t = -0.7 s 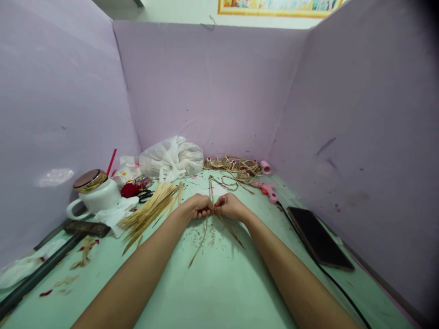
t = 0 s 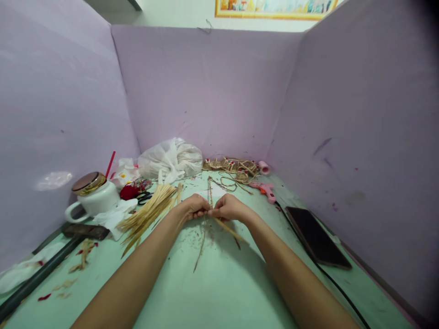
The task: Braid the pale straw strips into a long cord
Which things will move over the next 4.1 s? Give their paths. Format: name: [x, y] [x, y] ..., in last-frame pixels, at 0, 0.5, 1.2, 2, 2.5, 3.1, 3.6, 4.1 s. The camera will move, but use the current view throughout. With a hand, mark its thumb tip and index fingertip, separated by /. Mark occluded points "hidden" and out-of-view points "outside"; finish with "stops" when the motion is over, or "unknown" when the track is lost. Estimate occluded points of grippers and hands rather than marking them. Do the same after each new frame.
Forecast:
left hand: [211, 210]/[207, 212] [214, 212]/[211, 213] [210, 214]/[208, 216] [212, 211]/[214, 214] [215, 215]/[211, 216] [211, 213]/[207, 214] [208, 216]/[206, 218] [217, 220]/[214, 223]
right hand: [213, 212]/[215, 216] [218, 207]/[216, 209] [213, 212]/[216, 212] [214, 212]/[215, 212] [218, 216]/[217, 218] [217, 200]/[218, 207] [213, 215]/[215, 216] [214, 214]/[217, 214]

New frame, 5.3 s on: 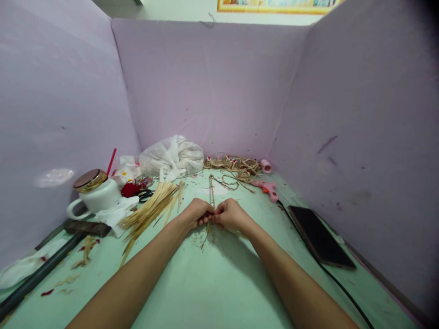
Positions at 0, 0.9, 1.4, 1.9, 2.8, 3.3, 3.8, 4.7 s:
pale straw strip: [180, 196] [176, 199] [177, 207] [190, 217] [197, 222] [198, 222] hidden hidden
left hand: [215, 213]/[212, 216] [180, 194]/[178, 196] [178, 206]/[175, 207] [193, 216]/[192, 213] [204, 216]/[204, 216] [210, 214]/[205, 215] [213, 212]/[207, 213] [214, 214]/[211, 215]
right hand: [216, 220]/[217, 224] [213, 213]/[215, 215] [213, 213]/[214, 215] [213, 213]/[214, 215] [214, 213]/[213, 213] [213, 212]/[214, 213] [214, 212]/[214, 211] [215, 214]/[216, 218]

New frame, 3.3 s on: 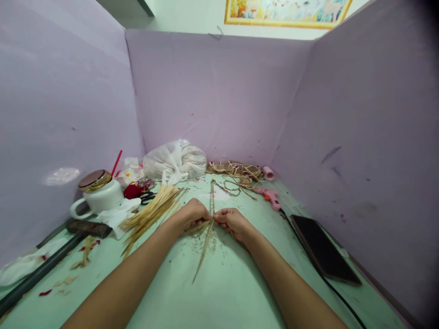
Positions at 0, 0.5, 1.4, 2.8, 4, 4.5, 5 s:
left hand: [211, 220]/[207, 220] [214, 218]/[209, 218] [215, 220]/[212, 221] [214, 219]/[208, 217] [212, 224]/[212, 228] [210, 214]/[210, 218] [214, 224]/[211, 223]
right hand: [215, 218]/[216, 219] [216, 218]/[215, 217] [217, 219]/[217, 224] [218, 225]/[215, 228] [217, 220]/[218, 221] [217, 222]/[216, 221] [219, 226]/[216, 226]

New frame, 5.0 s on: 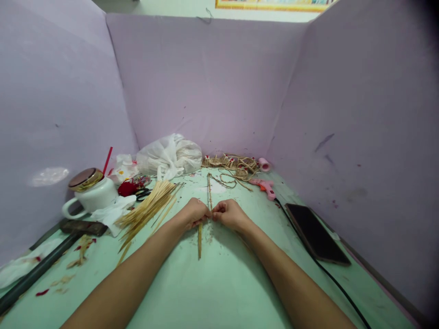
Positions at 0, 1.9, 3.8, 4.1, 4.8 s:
pale straw strip: [160, 220] [160, 220] [160, 220] [184, 231] [233, 232]
left hand: [211, 216]/[207, 216] [217, 223]/[214, 224] unknown
right hand: [215, 218]/[212, 218] [212, 216]/[215, 215] [173, 208]/[171, 206] [189, 180]/[191, 180] [221, 217]/[215, 212]

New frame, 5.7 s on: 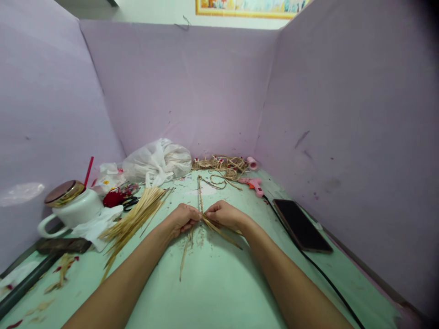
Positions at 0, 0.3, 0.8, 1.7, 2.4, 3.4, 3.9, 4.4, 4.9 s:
left hand: [201, 218]/[197, 220] [202, 218]/[199, 221] [203, 219]/[200, 222] [204, 216]/[201, 219] [200, 218]/[197, 219] [198, 220]/[196, 225] [204, 231]/[204, 230] [199, 220]/[201, 218] [203, 219]/[197, 219]
right hand: [208, 219]/[210, 223] [207, 218]/[208, 221] [207, 219]/[209, 220] [200, 217]/[201, 215] stops

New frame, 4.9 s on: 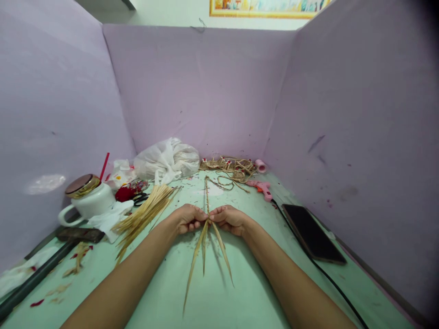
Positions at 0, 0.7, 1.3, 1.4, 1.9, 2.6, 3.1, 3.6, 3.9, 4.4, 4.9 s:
left hand: [210, 218]/[204, 218] [208, 217]/[204, 219] [211, 221]/[211, 221] [209, 223]/[207, 225] [209, 224]/[206, 226] [208, 221]/[204, 223] [204, 226]/[202, 229] unknown
right hand: [209, 219]/[209, 218] [210, 218]/[212, 217] [212, 220]/[213, 220] [213, 223]/[212, 222] [213, 228]/[213, 230] [210, 218]/[209, 219] [209, 222]/[212, 223] [214, 224]/[212, 222] [211, 222]/[212, 224] [211, 227]/[211, 226] [209, 228]/[208, 232]

